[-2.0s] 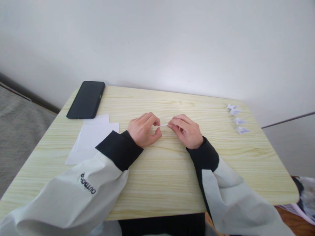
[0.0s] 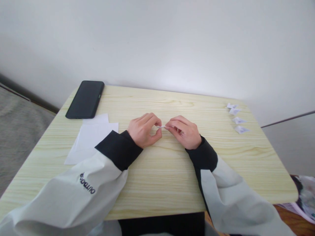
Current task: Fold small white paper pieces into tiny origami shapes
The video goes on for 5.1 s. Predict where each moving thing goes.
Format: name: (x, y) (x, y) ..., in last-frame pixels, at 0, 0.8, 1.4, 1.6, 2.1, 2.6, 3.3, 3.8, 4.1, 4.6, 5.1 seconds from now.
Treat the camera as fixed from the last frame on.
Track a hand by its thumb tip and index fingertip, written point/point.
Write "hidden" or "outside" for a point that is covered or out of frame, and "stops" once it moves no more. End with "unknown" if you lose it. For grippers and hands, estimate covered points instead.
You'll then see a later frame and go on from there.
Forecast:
small white folded origami paper: (163, 127) (163, 127) (164, 128) (164, 129) (164, 128) (165, 123) stops
left hand: (159, 128)/(160, 127) (159, 127)/(160, 128) (160, 127)/(160, 128) (160, 128)/(160, 129) (161, 127)/(160, 128) (161, 123)/(163, 123) (163, 126)/(162, 126) (163, 123)/(163, 122) (162, 125)/(155, 127) (164, 121)/(161, 120) (166, 124)/(163, 122)

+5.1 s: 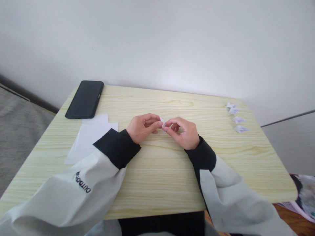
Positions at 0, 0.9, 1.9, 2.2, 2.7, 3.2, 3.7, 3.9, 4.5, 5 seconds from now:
small white folded origami paper: (162, 123) (163, 125) (165, 124) (164, 125) (165, 128) (165, 124) (164, 125) (164, 125) (163, 130) (163, 128)
left hand: (165, 124)/(162, 122) (165, 126)/(162, 123) (166, 127)/(164, 124) (165, 122)/(165, 126) (167, 123)/(168, 127) (166, 125)/(167, 122) (165, 125)/(164, 122) (164, 124)/(165, 122) (165, 126)/(165, 127) (166, 124)/(163, 126)
right hand: (165, 128)/(166, 127) (165, 130)/(166, 125) (166, 127)/(165, 125) (167, 126)/(167, 127) (168, 127)/(167, 127) (171, 128)/(168, 123) (168, 126)/(168, 126) stops

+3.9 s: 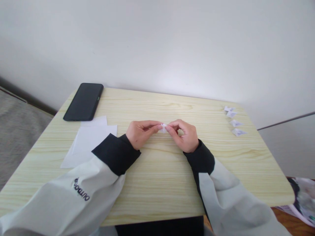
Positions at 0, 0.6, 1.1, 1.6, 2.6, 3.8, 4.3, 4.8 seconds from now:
left hand: (164, 127)/(164, 125) (164, 129)/(164, 130) (165, 128)/(162, 129) (166, 132)/(163, 132) (164, 128)/(164, 129) (163, 127)/(161, 126) (163, 129)/(162, 128) (163, 128)/(164, 127)
right hand: (168, 128)/(168, 130) (166, 130)/(165, 130) (165, 128)/(165, 131) (165, 129)/(166, 132) (167, 126)/(167, 130) (163, 134)/(166, 138) (161, 135)/(165, 141) (165, 131)/(163, 132)

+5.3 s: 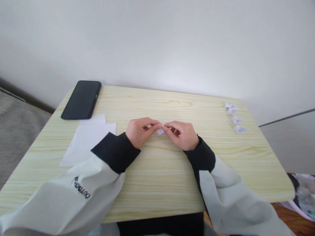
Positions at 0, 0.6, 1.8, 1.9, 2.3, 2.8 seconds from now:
small white folded origami paper: (160, 130) (163, 126) (162, 122) (163, 119) (164, 121) (161, 123)
left hand: (163, 126)/(163, 127) (165, 127)/(161, 124) (158, 118)/(156, 118) (157, 116)/(154, 116) (163, 130)/(162, 124) (159, 126)/(161, 125)
right hand: (164, 129)/(163, 131) (166, 127)/(166, 131) (171, 122)/(169, 120) (172, 122)/(170, 119) (172, 123)/(168, 120) (170, 125)/(165, 124)

